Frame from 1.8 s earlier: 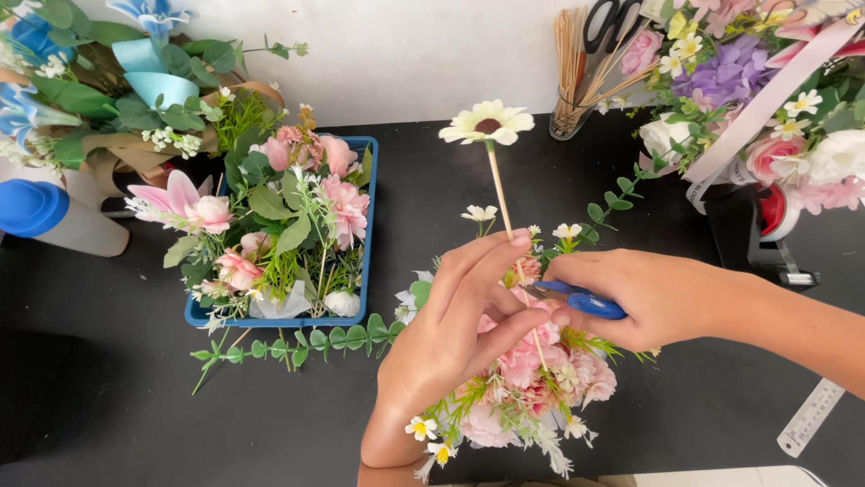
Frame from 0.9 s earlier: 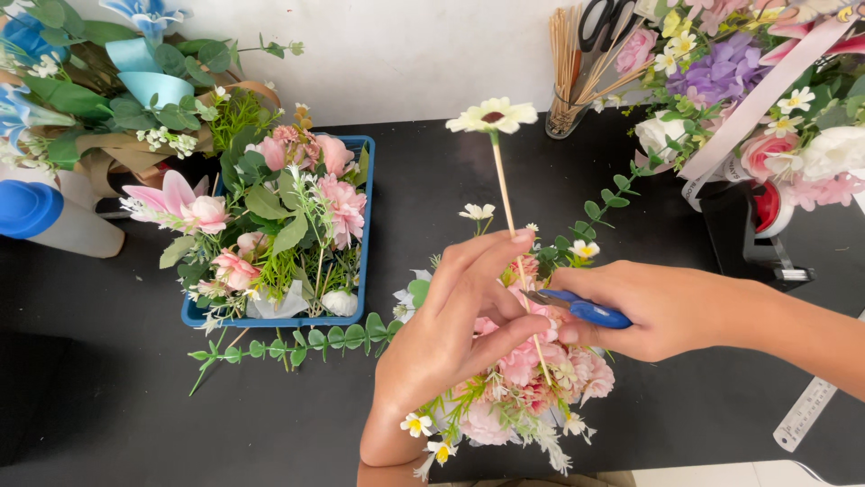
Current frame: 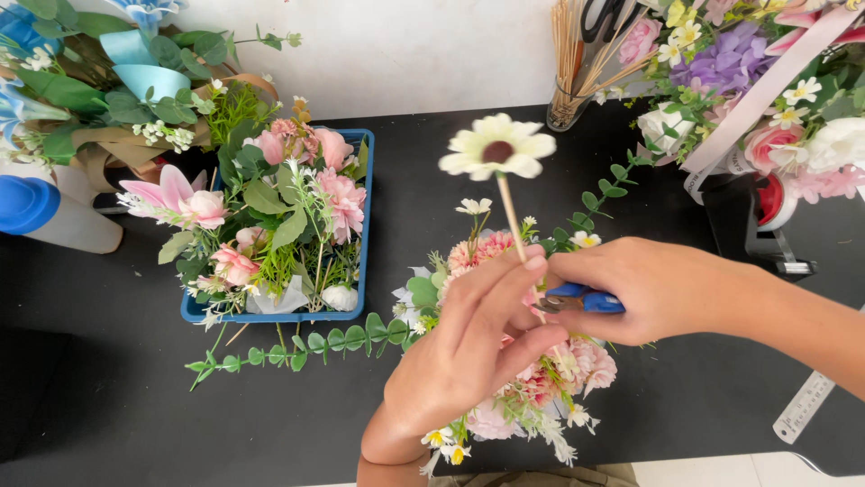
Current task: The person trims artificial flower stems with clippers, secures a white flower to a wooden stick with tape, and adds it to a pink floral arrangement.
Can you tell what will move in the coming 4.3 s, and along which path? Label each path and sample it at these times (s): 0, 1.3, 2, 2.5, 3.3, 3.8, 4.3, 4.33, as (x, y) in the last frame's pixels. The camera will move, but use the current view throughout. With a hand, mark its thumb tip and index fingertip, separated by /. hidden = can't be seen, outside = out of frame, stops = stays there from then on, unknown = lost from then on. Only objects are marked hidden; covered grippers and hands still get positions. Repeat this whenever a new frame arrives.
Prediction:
white daisy on wooden stick: (497, 156) (500, 146) (490, 138) (461, 135) (453, 143) (452, 151) stops
blue-handled clippers: (581, 300) (598, 319) (592, 308) (586, 284) (832, 26) (584, 35) (592, 34) (596, 42)
left hand: (551, 328)/(541, 271) (545, 326)/(529, 260) (548, 327)/(541, 265) (536, 321)/(518, 259) (535, 322)/(519, 265) (533, 329)/(514, 268) (533, 324)/(512, 260) (533, 324)/(513, 261)
right hand: (550, 324)/(581, 306) (582, 358)/(546, 316) (565, 330)/(584, 312) (548, 332)/(559, 303) outside/(752, 59) (576, 43)/(577, 41) (588, 58)/(596, 25) (597, 65)/(601, 32)

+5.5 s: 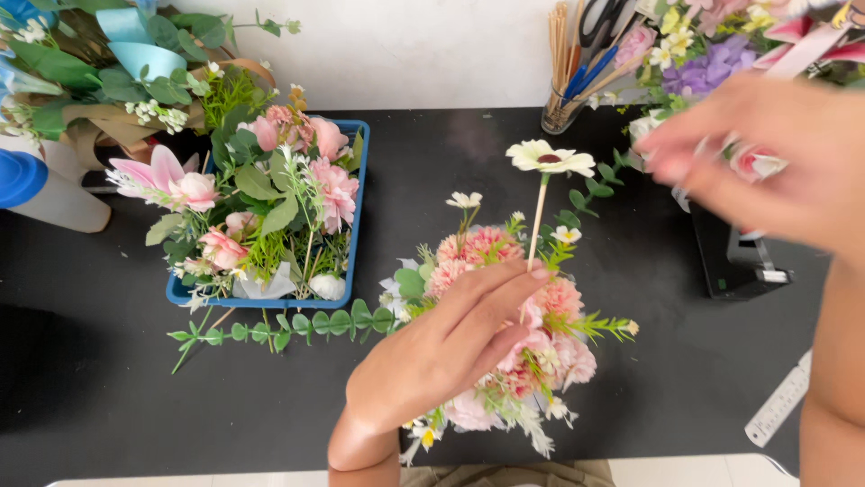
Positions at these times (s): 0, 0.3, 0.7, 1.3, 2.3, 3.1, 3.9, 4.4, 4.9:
white daisy on wooden stick: (549, 165) (643, 259) (692, 335) (680, 379) (644, 389) (590, 356) (550, 316) (551, 302) (546, 308)
pink floral arrangement: (497, 325) (497, 325) (497, 325) (497, 333) (487, 344) (484, 347) (480, 350) stops
left hand: (523, 331)/(539, 279) (491, 378)/(568, 351) (480, 403)/(561, 396) (501, 359)/(507, 331) (529, 367)/(484, 331) (501, 376)/(524, 355) (502, 383)/(524, 365) (506, 381)/(521, 365) (506, 380)/(516, 368)
right hand: (663, 161)/(648, 143) (616, 293)/(590, 286) (662, 362)/(641, 343) (645, 379)/(678, 359) (625, 391)/(649, 379) (590, 354)/(591, 347) (550, 332)/(572, 332) (560, 315)/(573, 318) (553, 322)/(568, 333)

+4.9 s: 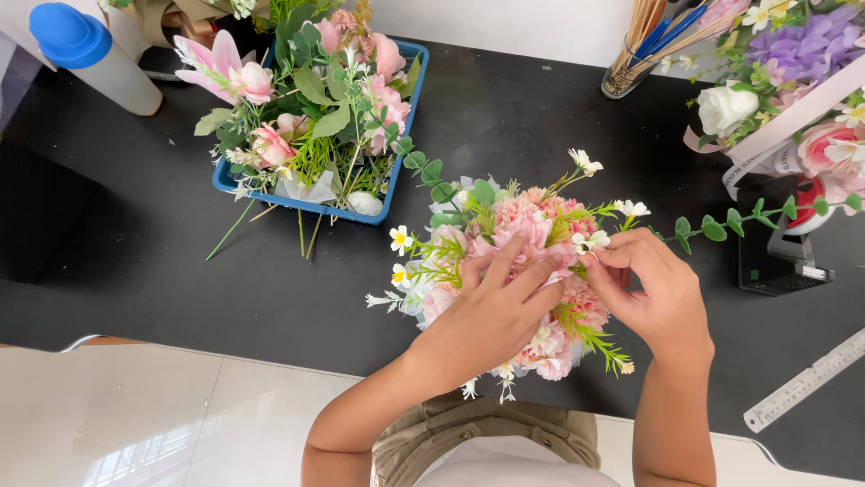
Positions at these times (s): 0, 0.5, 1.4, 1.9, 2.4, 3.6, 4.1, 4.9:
right hand: (593, 258)/(607, 269) (598, 267)/(601, 266) (591, 271)/(599, 278) (592, 271)/(601, 279) (596, 275)/(600, 279) (592, 276)/(604, 286) (587, 276)/(590, 279) (587, 274)/(595, 278)

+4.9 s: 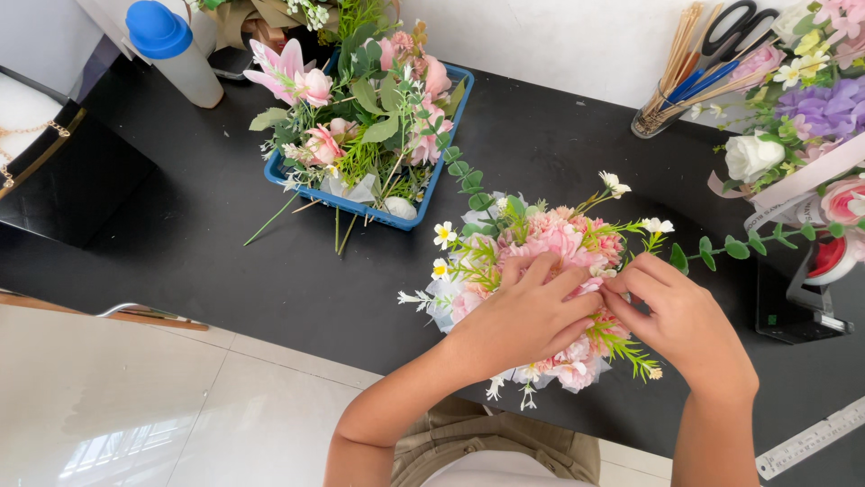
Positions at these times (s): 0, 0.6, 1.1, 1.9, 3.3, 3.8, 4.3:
left hand: (588, 314)/(580, 305) (588, 317)/(582, 307) (584, 317)/(592, 290) (588, 314)/(591, 293) (561, 342)/(569, 307) (345, 206)/(353, 189) (342, 168)/(337, 148)
right hand: (611, 294)/(618, 299) (610, 292)/(613, 295) (616, 291)/(606, 281) (612, 283)/(609, 286) (630, 317)/(610, 291) (656, 334)/(642, 318) (592, 344)/(586, 320)

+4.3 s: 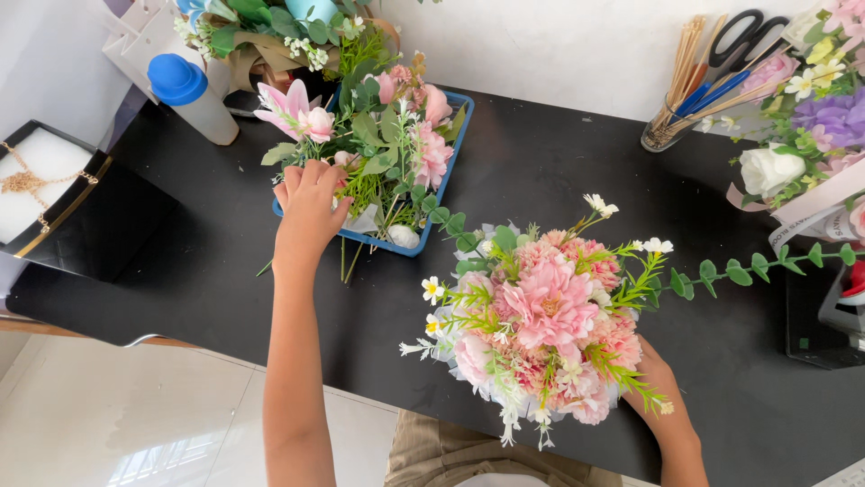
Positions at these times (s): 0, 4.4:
left hand: (348, 200)/(341, 183) (345, 159)/(339, 154)

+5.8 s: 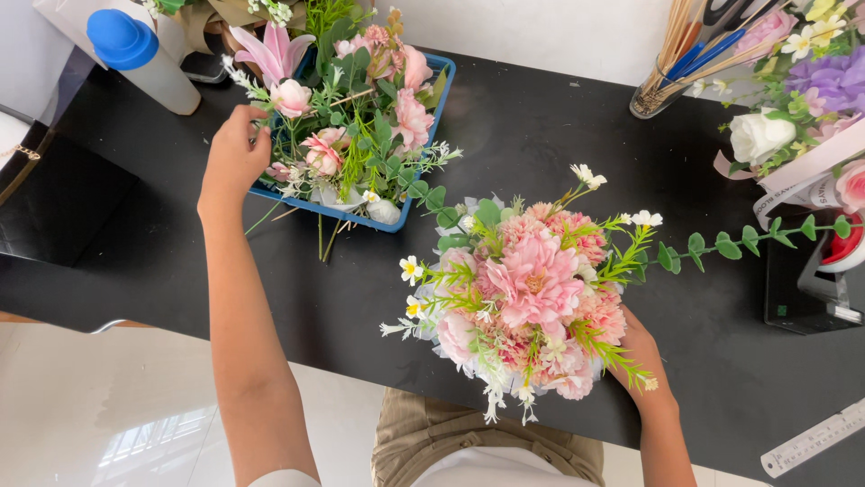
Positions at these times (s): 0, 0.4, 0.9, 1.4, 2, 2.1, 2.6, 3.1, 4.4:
small pink blossom sprig: (281, 173) (281, 173) (281, 173) (291, 180) (300, 174) (311, 176) (306, 106) (289, 120) (319, 150)
left hand: (267, 131)/(267, 119) (277, 175)/(270, 153) (251, 138)/(267, 124) (296, 189)/(297, 175) (319, 190)/(312, 189) (320, 186)/(317, 181) (303, 139)/(299, 139) (260, 168)/(251, 141) (281, 168)/(301, 158)

